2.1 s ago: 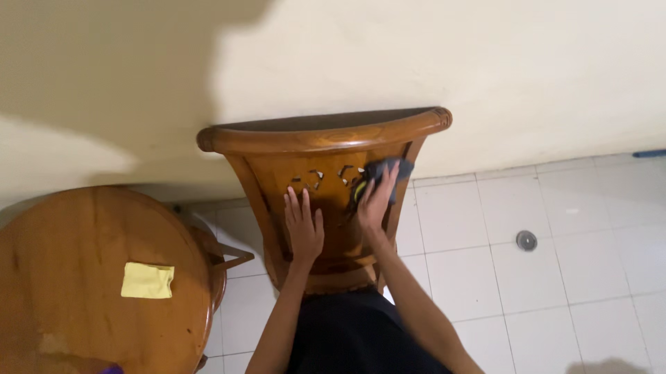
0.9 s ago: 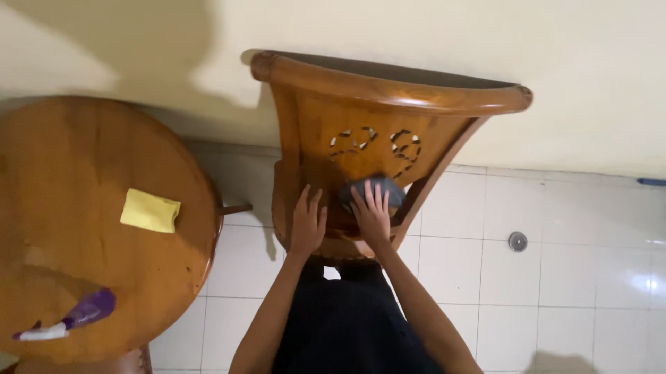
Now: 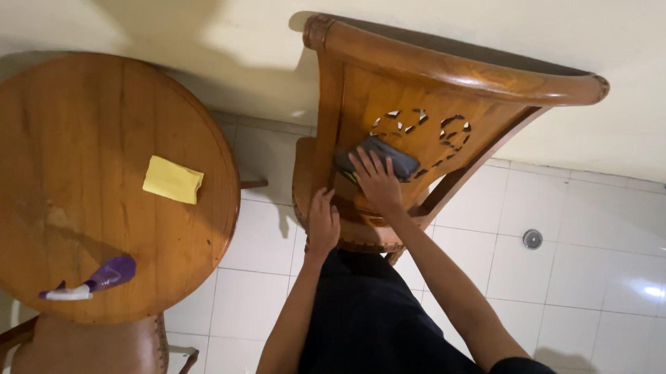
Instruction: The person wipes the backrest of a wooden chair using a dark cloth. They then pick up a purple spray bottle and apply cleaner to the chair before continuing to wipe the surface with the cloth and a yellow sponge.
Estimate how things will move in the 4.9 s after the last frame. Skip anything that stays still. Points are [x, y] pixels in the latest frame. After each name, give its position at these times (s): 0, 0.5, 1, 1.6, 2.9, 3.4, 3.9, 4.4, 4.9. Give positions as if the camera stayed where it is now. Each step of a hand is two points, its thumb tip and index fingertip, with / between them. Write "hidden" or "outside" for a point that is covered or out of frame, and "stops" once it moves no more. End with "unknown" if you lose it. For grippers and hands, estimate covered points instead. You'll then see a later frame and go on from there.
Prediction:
dark gray cloth with yellow edge: [377, 162] [413, 178] [425, 177] [412, 195] [435, 185] [468, 144] [492, 131] [374, 104] [378, 164]
left hand: [333, 206]/[332, 190] [362, 215]/[353, 186] [373, 226]/[356, 182] [381, 224]/[356, 184] [383, 225]/[355, 186] [381, 224]/[355, 185] [380, 224]/[353, 185] [378, 223]/[354, 183] [382, 226]/[359, 189]
right hand: [357, 173]/[353, 153] [390, 183]/[399, 164] [402, 174]/[430, 162] [418, 193]/[424, 189] [417, 184]/[442, 171] [448, 148]/[476, 128] [477, 119]/[529, 111] [367, 121]/[356, 90] [359, 178]/[354, 157]

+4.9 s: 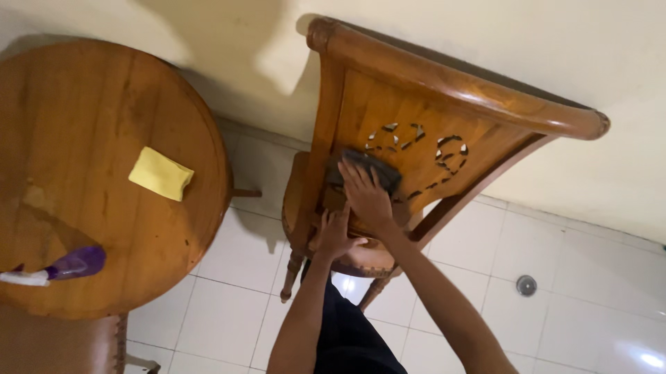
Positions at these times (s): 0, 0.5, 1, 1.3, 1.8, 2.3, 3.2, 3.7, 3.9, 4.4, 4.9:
dark gray cloth with yellow edge: [366, 175] [370, 188] [368, 205] [392, 242] [361, 234] [400, 243] [500, 161] [415, 246] [435, 225] [453, 208] [420, 247]
left hand: [365, 243]/[346, 202] [363, 241]/[342, 207] [335, 251]/[335, 220] [343, 251]/[339, 220] [340, 249]/[339, 216] [341, 252]/[340, 218] [340, 248]/[334, 218] [343, 253]/[335, 218] stops
right hand: [347, 187]/[343, 165] [350, 198]/[351, 173] [347, 215]/[350, 194] [386, 254]/[387, 235] [353, 246]/[355, 227] [382, 260]/[388, 241] [500, 165]/[523, 153] [415, 244]/[428, 236] [436, 225]/[452, 217] [446, 213]/[468, 199] [427, 240]/[423, 238]

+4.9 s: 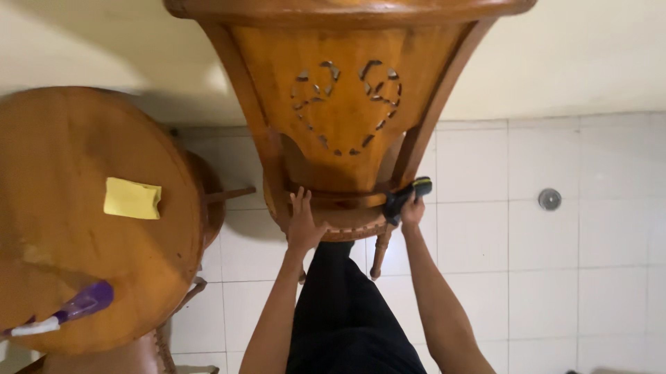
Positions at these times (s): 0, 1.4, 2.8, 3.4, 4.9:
dark gray cloth with yellow edge: [407, 196] [322, 195] [271, 206] [296, 234] [242, 65]
left hand: [325, 224]/[308, 192] [305, 237]/[300, 227] [248, 224]/[266, 209] [282, 224]/[289, 232] [273, 71]/[253, 50]
right hand: [411, 187]/[408, 186] [314, 227]/[302, 201] [271, 226]/[257, 214] [314, 233]/[312, 224] [352, 201]/[349, 192]

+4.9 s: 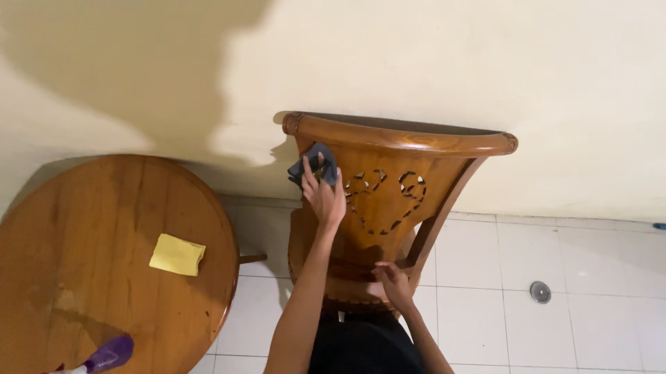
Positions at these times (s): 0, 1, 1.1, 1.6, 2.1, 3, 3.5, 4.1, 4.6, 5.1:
dark gray cloth with yellow edge: [314, 166] [310, 196] [304, 189] [372, 172] [362, 146] [375, 147] [400, 153] [389, 147] [445, 157] [334, 144]
left hand: [337, 173]/[323, 157] [324, 200]/[313, 190] [307, 186]/[308, 183] [380, 165]/[375, 156] [351, 142]/[323, 127] [337, 133]/[336, 125] [316, 131]/[326, 117] [363, 141]/[362, 129] [343, 146]/[338, 133] [305, 167]/[302, 155]
right hand: [378, 271]/[375, 264] [390, 259]/[384, 252] [390, 257]/[385, 251] [404, 201]/[413, 184] [395, 146]/[394, 126] [350, 161]/[354, 132] [377, 154]/[389, 136] [363, 169]/[369, 135] [427, 179]/[434, 144] [313, 161]/[317, 125]

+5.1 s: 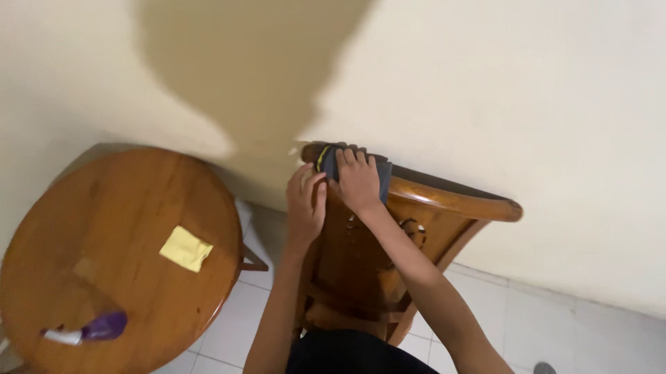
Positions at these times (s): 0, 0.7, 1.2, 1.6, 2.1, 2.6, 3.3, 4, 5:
dark gray cloth with yellow edge: [354, 171] [363, 175] [355, 176] [353, 177] [378, 182] [482, 203] [474, 203] [384, 181] [398, 191]
left hand: [323, 186]/[322, 174] [309, 190]/[306, 175] [315, 183]/[312, 170] [319, 185]/[318, 173] [356, 177]/[356, 166] [391, 175]/[387, 168] [334, 190]/[335, 176] [352, 184]/[351, 171] [334, 204]/[332, 195]
right hand: [332, 182]/[342, 151] [351, 184]/[343, 156] [335, 181]/[346, 156] [329, 177]/[331, 149] [353, 187]/[360, 162] [480, 205]/[485, 196] [464, 203]/[466, 197] [356, 176]/[375, 168] [372, 184]/[388, 179]

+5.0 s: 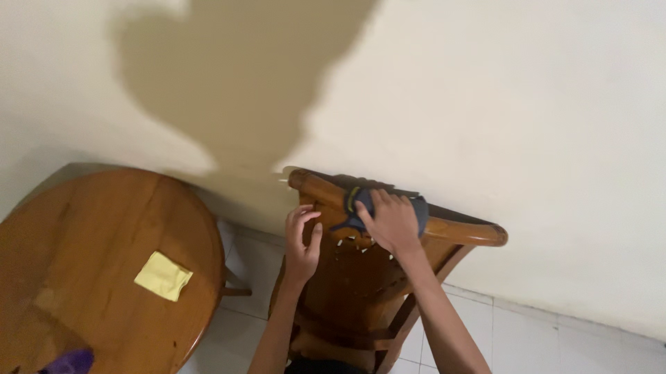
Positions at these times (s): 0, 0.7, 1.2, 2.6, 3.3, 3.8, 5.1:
dark gray cloth with yellow edge: [385, 210] [367, 203] [463, 224] [355, 195] [459, 224] [466, 229] [365, 196]
left hand: [319, 224]/[318, 214] [332, 213]/[332, 203] [364, 199]/[365, 191] [320, 199]/[321, 194] [378, 188]/[370, 195] [379, 192]/[373, 195] [333, 205]/[333, 196]
right hand: [358, 203]/[374, 197] [340, 210]/[352, 185] [465, 219]/[466, 221] [325, 189]/[345, 176] [456, 209]/[451, 219] [456, 222]/[457, 218] [340, 196]/[351, 177]

